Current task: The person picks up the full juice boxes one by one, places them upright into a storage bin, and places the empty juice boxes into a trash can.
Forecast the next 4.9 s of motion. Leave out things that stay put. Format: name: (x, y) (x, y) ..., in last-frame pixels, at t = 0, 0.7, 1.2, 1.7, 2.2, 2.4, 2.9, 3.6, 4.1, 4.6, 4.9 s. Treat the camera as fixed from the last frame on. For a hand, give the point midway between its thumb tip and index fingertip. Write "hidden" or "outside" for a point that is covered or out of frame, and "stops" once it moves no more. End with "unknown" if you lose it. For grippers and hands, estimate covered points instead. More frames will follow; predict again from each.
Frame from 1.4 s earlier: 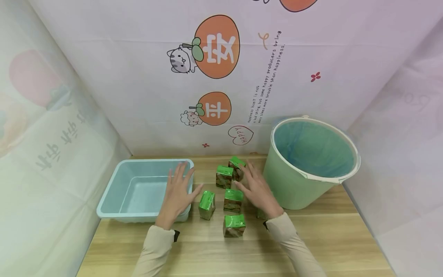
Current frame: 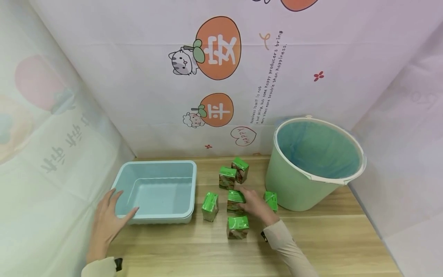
green juice box: (235, 201) (234, 195) (217, 186) (194, 182) (171, 188) (167, 193) (169, 203) (171, 205) stops
right hand: (240, 197) (238, 189) (220, 180) (195, 174) (173, 182) (168, 188) (172, 200) (177, 204) (179, 203) (175, 199) (189, 189)

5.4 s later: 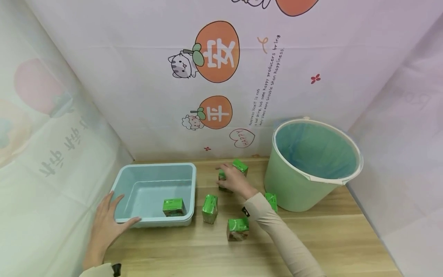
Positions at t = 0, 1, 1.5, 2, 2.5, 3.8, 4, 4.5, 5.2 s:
green juice box: (225, 180) (227, 181) (226, 181) (222, 174) (206, 168) (174, 186) (173, 188) (170, 192) (172, 195)
right hand: (220, 175) (232, 176) (231, 176) (227, 168) (210, 160) (177, 181) (177, 183) (174, 189) (177, 192)

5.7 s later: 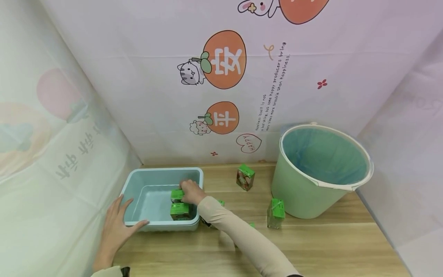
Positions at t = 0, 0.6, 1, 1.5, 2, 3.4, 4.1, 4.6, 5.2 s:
green juice box: (245, 177) (245, 177) (245, 177) (245, 177) (245, 177) (244, 176) (238, 173) (227, 167) (201, 167)
right hand: (186, 196) (183, 190) (189, 181) (204, 173) (225, 169) (248, 170) (241, 166) (229, 159) (202, 160)

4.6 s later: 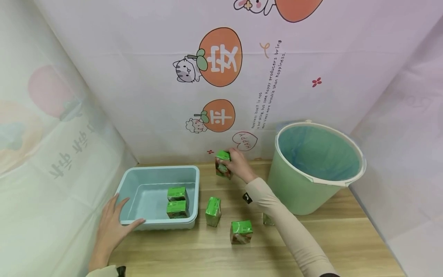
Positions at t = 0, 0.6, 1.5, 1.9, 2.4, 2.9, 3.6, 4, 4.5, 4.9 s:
green juice box: (224, 165) (198, 165) (159, 188) (152, 196) (148, 198) (153, 206) (157, 210) stops
right hand: (225, 157) (198, 158) (158, 181) (151, 191) (147, 194) (154, 203) (158, 207) (160, 207) (162, 199) (172, 197)

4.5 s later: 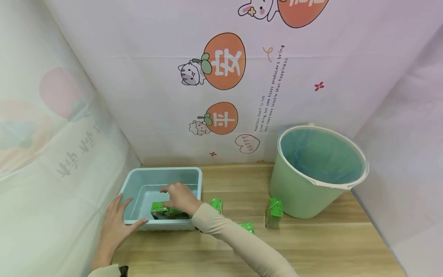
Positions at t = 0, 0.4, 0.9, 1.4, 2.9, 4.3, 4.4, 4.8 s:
green juice box: (246, 229) (246, 229) (246, 229) (246, 229) (244, 234) (232, 219) (227, 217) (208, 204)
right hand: (166, 200) (175, 198) (197, 195) (219, 199) (245, 232) (235, 214) (230, 211) (209, 199)

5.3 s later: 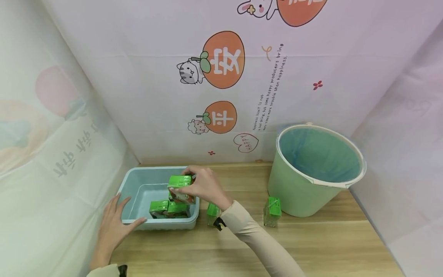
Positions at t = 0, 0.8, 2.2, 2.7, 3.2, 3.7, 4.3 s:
green juice box: (181, 189) (159, 183) (159, 191) stops
right hand: (182, 184) (160, 177) (162, 189) (164, 190) (164, 188) (163, 181) (203, 169)

